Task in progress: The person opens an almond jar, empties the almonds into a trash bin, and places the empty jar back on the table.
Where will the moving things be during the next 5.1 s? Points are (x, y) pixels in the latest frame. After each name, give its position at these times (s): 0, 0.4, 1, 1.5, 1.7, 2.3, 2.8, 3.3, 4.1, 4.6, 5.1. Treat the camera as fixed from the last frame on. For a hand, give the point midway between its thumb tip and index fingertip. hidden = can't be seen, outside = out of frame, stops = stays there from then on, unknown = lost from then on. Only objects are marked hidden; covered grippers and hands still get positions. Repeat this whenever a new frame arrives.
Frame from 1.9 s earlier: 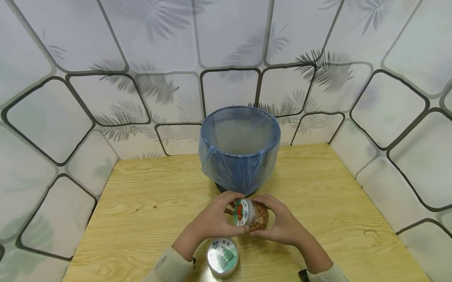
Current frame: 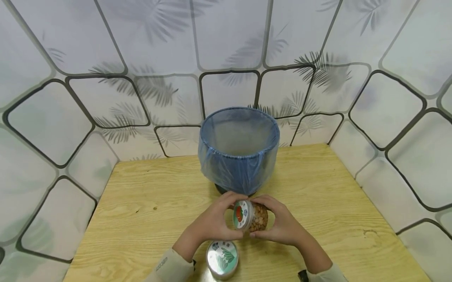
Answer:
small jar lid with red picture: (242, 215) (241, 213) (241, 213) (241, 213) (241, 214) (240, 214) (240, 214) (237, 213) (217, 211) (214, 214) (216, 218)
left hand: (246, 214) (246, 212) (247, 213) (247, 213) (247, 213) (247, 214) (245, 216) (241, 213) (223, 210) (220, 213) (220, 215)

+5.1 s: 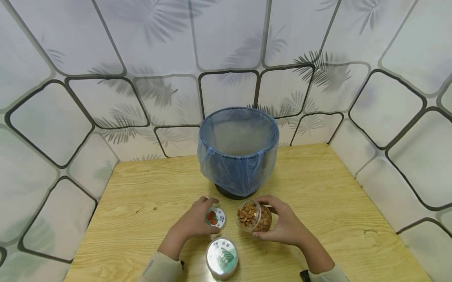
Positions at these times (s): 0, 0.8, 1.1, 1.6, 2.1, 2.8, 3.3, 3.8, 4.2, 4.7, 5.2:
clear plastic almond jar: (254, 216) (255, 217) (254, 217) (254, 216) (254, 216) (254, 216) (254, 216) (254, 216) (255, 215) (262, 206) (266, 200)
left hand: (220, 215) (212, 188) (209, 179) (204, 165) (212, 150) (222, 123) (234, 126) (237, 132) unknown
right hand: (252, 216) (253, 217) (252, 217) (252, 216) (253, 216) (253, 217) (253, 216) (254, 216) (255, 213) (262, 206) (266, 200)

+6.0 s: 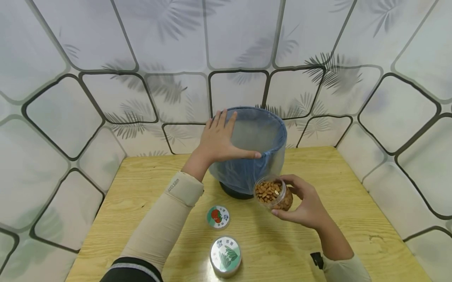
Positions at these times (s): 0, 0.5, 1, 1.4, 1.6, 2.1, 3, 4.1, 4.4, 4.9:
clear plastic almond jar: (273, 194) (273, 191) (273, 186) (276, 182) (277, 180) (278, 175) (285, 169) (296, 147) (297, 142) (297, 135)
right hand: (274, 195) (273, 191) (273, 187) (276, 183) (278, 182) (279, 177) (286, 170) (295, 149) (297, 144) (296, 136)

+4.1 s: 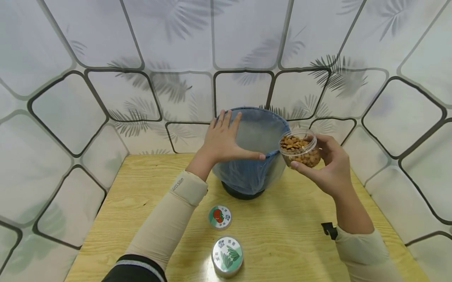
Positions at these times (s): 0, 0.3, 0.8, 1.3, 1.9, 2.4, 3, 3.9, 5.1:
clear plastic almond jar: (301, 149) (302, 144) (302, 137) (302, 127) (299, 125) (295, 124) (293, 124) stops
right hand: (300, 151) (302, 146) (301, 138) (302, 129) (298, 126) (294, 126) stops

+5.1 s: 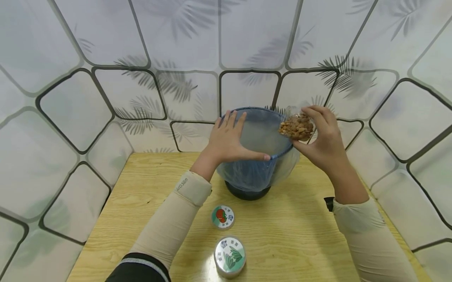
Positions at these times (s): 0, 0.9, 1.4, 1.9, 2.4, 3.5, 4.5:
clear plastic almond jar: (297, 125) (297, 123) (298, 122) (298, 123) (297, 123) (293, 123) (288, 122)

